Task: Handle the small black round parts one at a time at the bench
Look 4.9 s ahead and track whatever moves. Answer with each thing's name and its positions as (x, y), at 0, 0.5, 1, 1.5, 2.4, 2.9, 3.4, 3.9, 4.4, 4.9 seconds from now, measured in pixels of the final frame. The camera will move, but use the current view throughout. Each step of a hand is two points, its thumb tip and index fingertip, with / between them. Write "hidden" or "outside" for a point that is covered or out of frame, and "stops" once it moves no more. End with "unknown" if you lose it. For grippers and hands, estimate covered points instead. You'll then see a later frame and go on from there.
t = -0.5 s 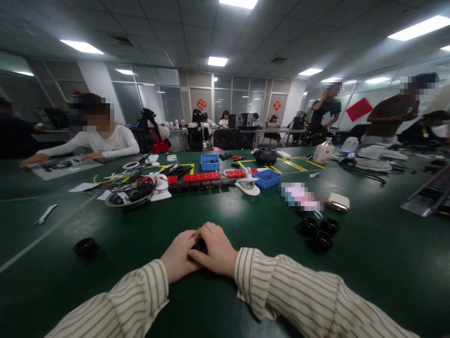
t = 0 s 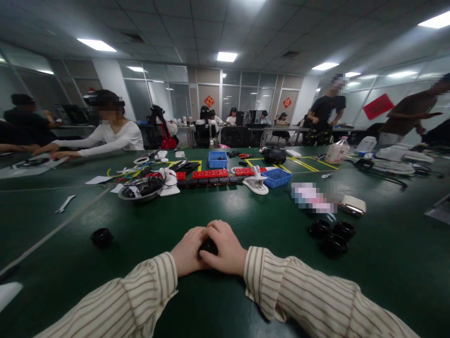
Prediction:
left hand: (212, 261)/(216, 236) (208, 256)/(213, 241) (211, 256)/(213, 237) (209, 257)/(215, 238) (208, 255)/(214, 238) (208, 257)/(212, 242) (213, 259)/(215, 233) (204, 260)/(214, 245) (210, 258)/(214, 240) (208, 261)/(214, 237)
right hand: (203, 254)/(204, 241) (204, 251)/(203, 243) (201, 246)/(206, 236) (206, 253)/(199, 245) (204, 255)/(199, 233) (206, 251)/(202, 245) (199, 251)/(205, 234) (209, 258)/(199, 254) (200, 250)/(206, 239) (204, 257)/(200, 243)

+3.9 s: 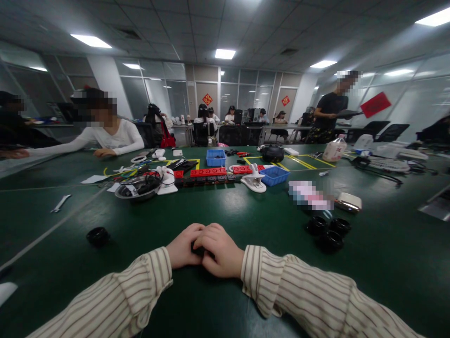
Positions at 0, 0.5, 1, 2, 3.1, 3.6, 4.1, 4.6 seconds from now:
small black round insert: (205, 238) (205, 240) (202, 244) (204, 242) (204, 242) (202, 249) (204, 243) (203, 244)
right hand: (206, 255)/(196, 252) (197, 248)/(203, 236) (201, 254)/(197, 241) (198, 255)/(199, 238) (193, 256)/(201, 237) (205, 258)/(196, 248) (201, 251)/(200, 242) (198, 258)/(197, 239)

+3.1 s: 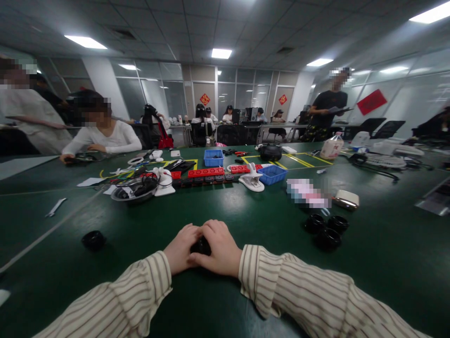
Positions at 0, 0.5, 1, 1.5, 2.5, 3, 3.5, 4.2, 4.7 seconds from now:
right hand: (191, 258)/(198, 239) (202, 259)/(193, 249) (198, 252)/(197, 243) (195, 260)/(194, 241) (193, 261)/(194, 241) (197, 253)/(197, 243) (193, 261)/(194, 241) (200, 259)/(193, 249) (190, 256)/(199, 236)

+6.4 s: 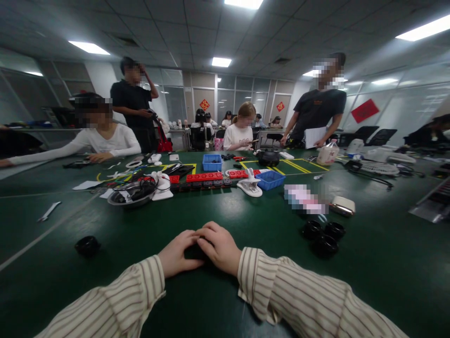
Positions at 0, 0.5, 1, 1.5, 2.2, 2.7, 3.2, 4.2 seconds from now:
black round threaded ring: (196, 250) (201, 241) (200, 240) (195, 253) (362, 309) (353, 251) (349, 253) (349, 253)
small black round insert: (208, 237) (216, 228) (219, 228) (222, 228) (222, 228) (222, 228) (222, 228) (220, 224)
left hand: (200, 261)/(205, 247) (201, 251)/(200, 239) (201, 251)/(199, 230) (201, 268)/(200, 226) unknown
right hand: (198, 240)/(195, 236) (204, 229)/(217, 230) (207, 230)/(206, 221) (200, 253)/(189, 242) (344, 306)/(340, 283) (342, 250)/(348, 242) (362, 248)/(353, 234) (224, 229)/(217, 220)

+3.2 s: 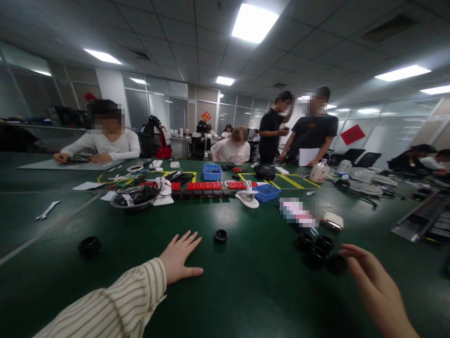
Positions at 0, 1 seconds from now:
right hand: (346, 258)/(340, 246) (223, 237)/(217, 229)

